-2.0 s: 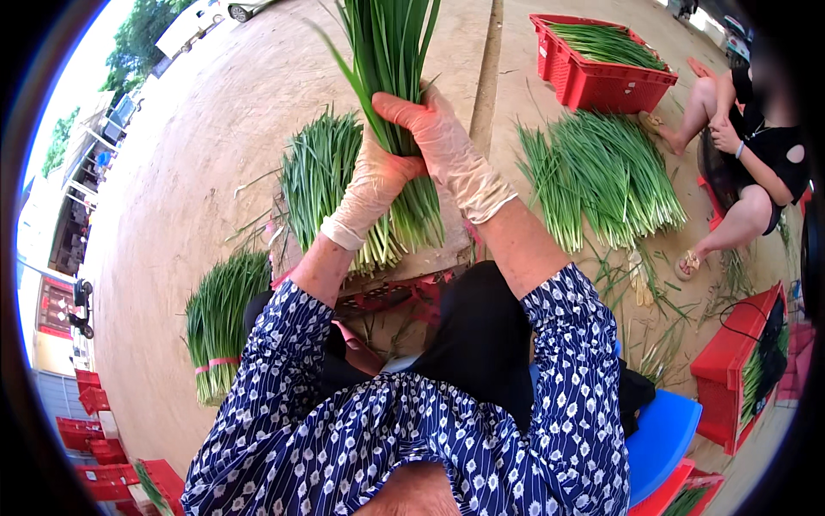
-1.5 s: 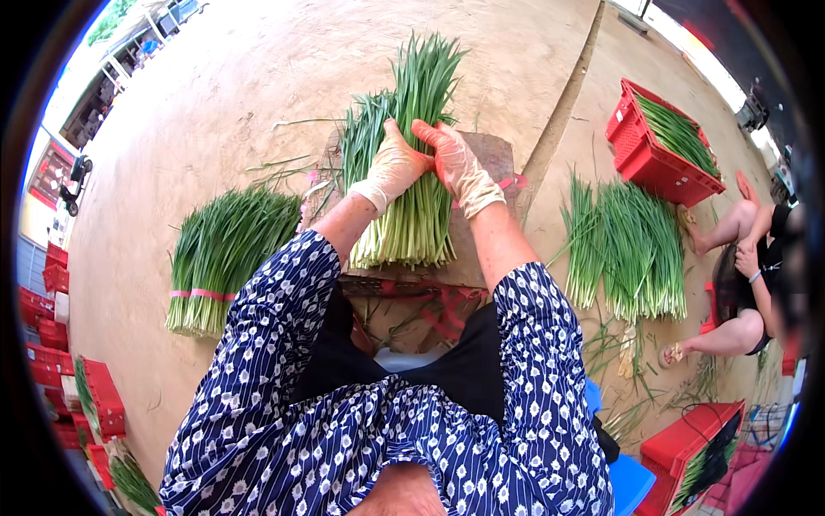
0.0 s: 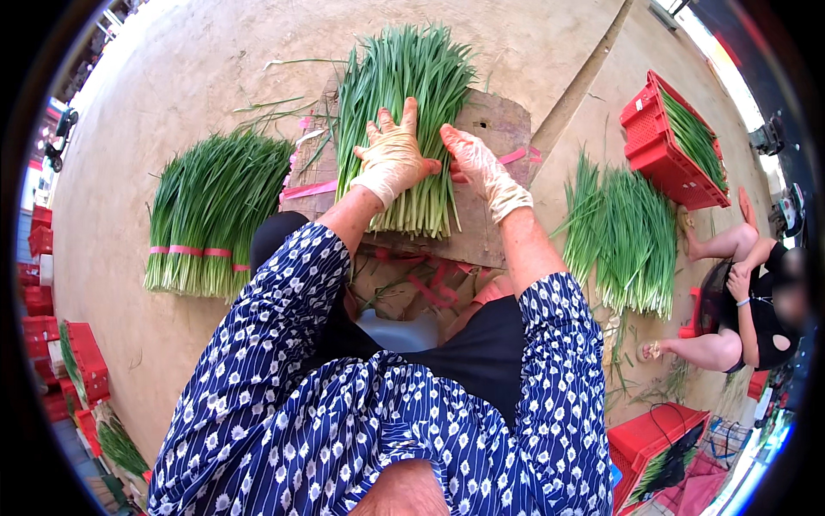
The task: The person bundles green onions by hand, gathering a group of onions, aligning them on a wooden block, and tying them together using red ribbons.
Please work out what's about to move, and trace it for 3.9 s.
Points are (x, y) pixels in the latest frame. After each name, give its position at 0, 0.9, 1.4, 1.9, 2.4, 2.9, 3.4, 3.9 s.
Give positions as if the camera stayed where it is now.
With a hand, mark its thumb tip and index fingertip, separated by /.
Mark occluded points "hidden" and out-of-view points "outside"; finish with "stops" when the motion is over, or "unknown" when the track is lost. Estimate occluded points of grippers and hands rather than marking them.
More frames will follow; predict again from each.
red ribbon: (316, 188) (476, 180) (439, 146) (424, 124) (415, 127) (421, 132) (431, 136) (435, 140)
right hand: (446, 126)/(451, 133) (498, 177)/(498, 173) (431, 142)/(436, 139) (434, 133)/(433, 119) (410, 147)/(413, 138) (415, 149)/(415, 141) (422, 154)/(434, 149) (428, 158)/(440, 152)

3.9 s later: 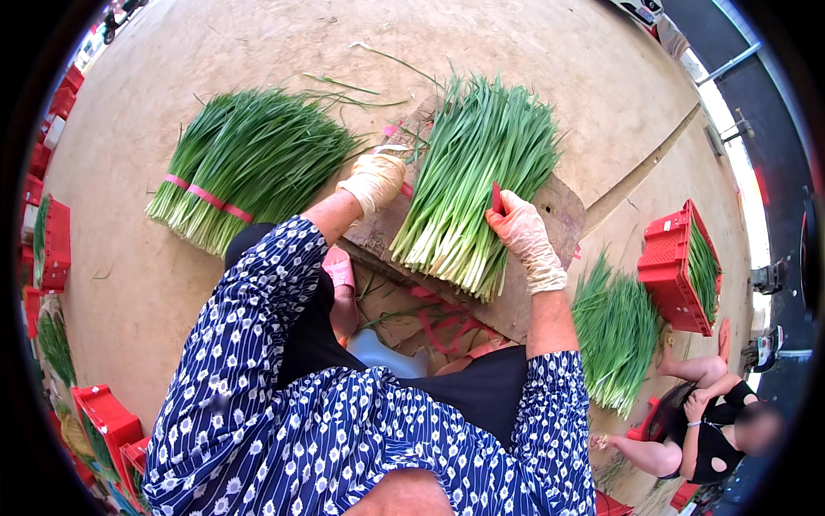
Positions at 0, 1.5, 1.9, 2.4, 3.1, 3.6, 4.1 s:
bunch of green onions: (477, 181) (542, 238) (535, 248) (533, 243) (519, 240) (520, 236) (527, 224)
red ribbon: (496, 197) (476, 227) (476, 239) (499, 198) (483, 237) (527, 234) (542, 231)
left hand: (394, 176)/(389, 176) (480, 210)/(482, 194) (474, 221)/(474, 215) (489, 219)/(486, 214) (403, 125)/(403, 129) (413, 114)/(425, 121) (462, 153)/(468, 157)
right hand: (487, 212)/(499, 211) (489, 204)/(487, 215) (486, 212)/(491, 210) (494, 198)/(491, 196) (488, 201)/(496, 205) (539, 208)/(540, 208) (555, 200)/(559, 206)

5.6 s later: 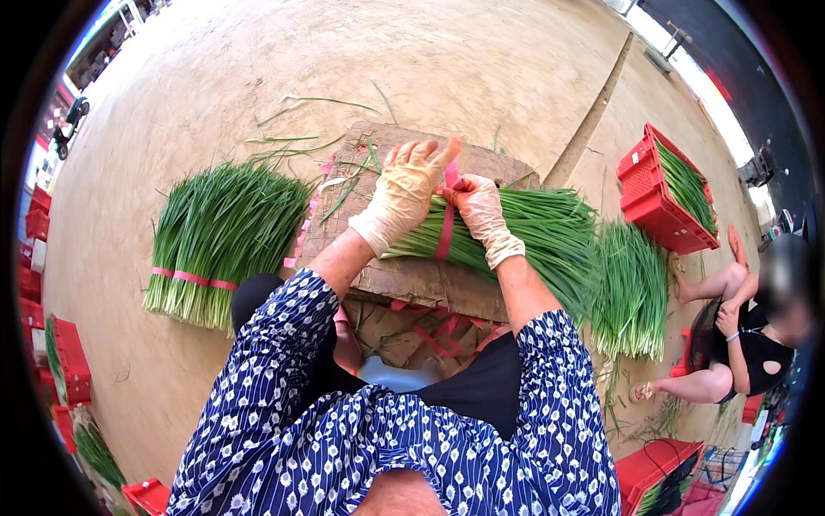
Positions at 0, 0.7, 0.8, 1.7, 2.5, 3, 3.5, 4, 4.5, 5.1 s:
bunch of green onions: (503, 232) (510, 233) (507, 235) (513, 241) (496, 229) (484, 230) (494, 228) stops
red ribbon: (447, 222) (436, 225) (436, 228) (453, 240) (440, 216) (452, 203) (449, 214) stops
left hand: (436, 180)/(454, 145) (439, 196)/(424, 190) (445, 203)/(432, 201) (468, 246)/(459, 249) (435, 229)/(428, 229) (461, 229)/(453, 229) (456, 223)/(433, 219) (445, 217)/(439, 215) (443, 217)/(435, 216) (443, 216)/(434, 210)
right hand: (441, 191)/(446, 193) (436, 198)/(435, 197) (436, 203)/(436, 201) (433, 244)/(433, 227) (445, 198)/(450, 198) (444, 210)/(452, 209) (441, 205)/(451, 204) (440, 206)/(452, 204) (446, 198)/(453, 205) (457, 197)/(462, 206)

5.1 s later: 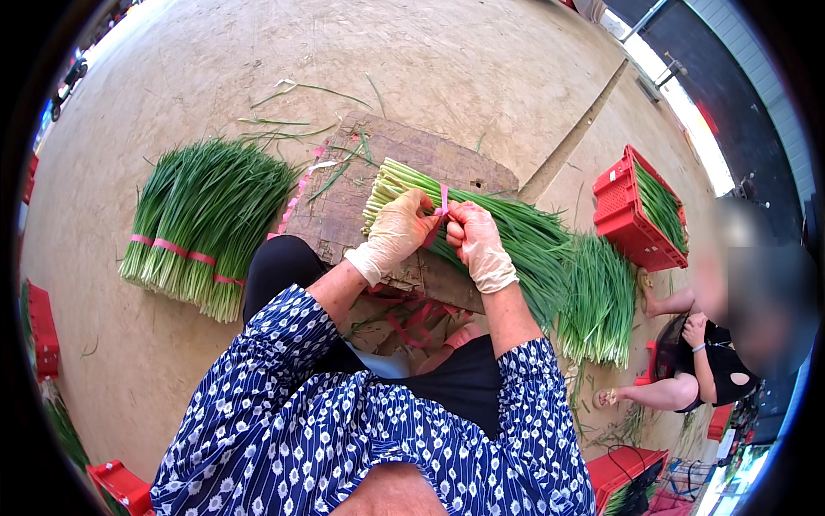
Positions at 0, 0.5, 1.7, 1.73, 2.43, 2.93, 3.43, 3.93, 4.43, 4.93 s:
bunch of green onions: (483, 230) (482, 232) (482, 231) (480, 230) (480, 233) (476, 228) (492, 217) (488, 234) (474, 251) (483, 245)
red ribbon: (442, 212) (440, 214) (434, 212) (433, 212) (436, 214) (429, 211) (427, 196) (430, 200) (417, 228) (423, 222)
left hand: (436, 217)/(427, 210) (432, 226)/(424, 217) (432, 216)/(421, 208) (431, 217)/(419, 211) (413, 262)/(408, 258) (432, 218)/(428, 222) (439, 162)/(440, 168) (435, 210)/(435, 219) (419, 255)/(418, 264) (425, 256)/(423, 262)
right hand: (450, 199)/(455, 209) (449, 198)/(449, 204) (445, 198)/(446, 206) (445, 198)/(445, 205) (441, 211)/(448, 209) (434, 197)/(439, 194) (446, 152)/(446, 152) (438, 179)/(443, 181) (420, 208)/(430, 212) (426, 203)/(433, 205)

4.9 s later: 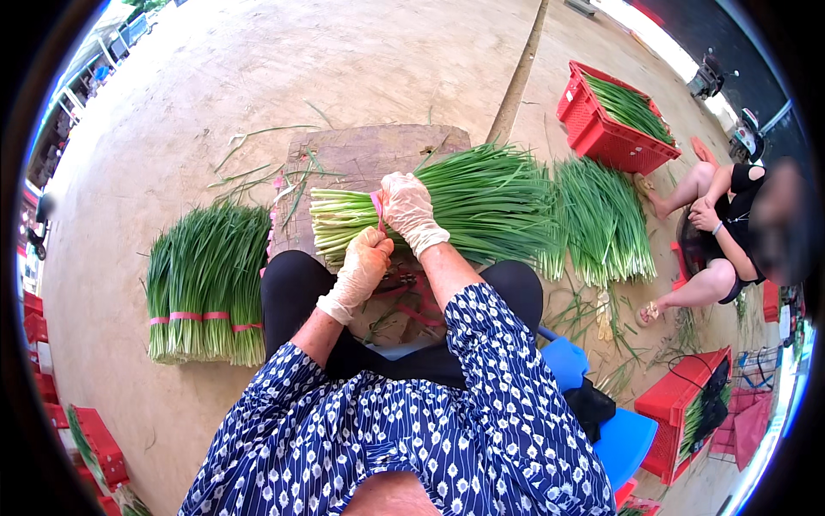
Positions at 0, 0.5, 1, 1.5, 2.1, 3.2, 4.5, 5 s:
bunch of green onions: (445, 209) (431, 215) (434, 198) (426, 208) (429, 207) (427, 203) (420, 206) (440, 209)
left hand: (391, 241)/(391, 246) (391, 249)/(393, 258) (398, 251)/(390, 252) (390, 235)/(382, 236) (359, 203)/(340, 207) (360, 190)/(365, 196) (430, 242)/(420, 227) (417, 235)/(413, 229)
right hand: (377, 192)/(385, 191) (383, 193)/(390, 197) (379, 191)/(384, 190) (376, 197)/(381, 196) (374, 191)/(381, 192) (369, 177)/(378, 180) (354, 188)/(355, 191) (348, 212)/(352, 209)

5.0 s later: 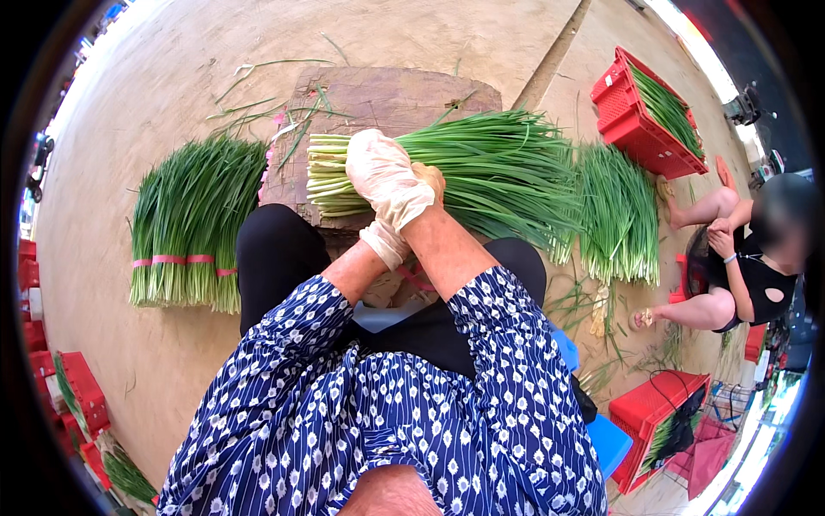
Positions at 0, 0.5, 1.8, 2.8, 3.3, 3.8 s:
bunch of green onions: (451, 170) (442, 166) (437, 165) (424, 167) (418, 167) (427, 166)
red ribbon: hidden (403, 177) (378, 184) (382, 189) (378, 191) (385, 191)
left hand: (423, 195)/(419, 188) (376, 170)/(371, 163) (367, 153)/(355, 149) (370, 157)/(369, 153) (378, 163)/(376, 152) (383, 161)/(382, 152)
right hand: (349, 162)/(354, 160) (324, 168)/(331, 161) (368, 133)/(380, 141) (374, 145)/(381, 149) (383, 149)/(379, 152) (387, 158)/(389, 151)

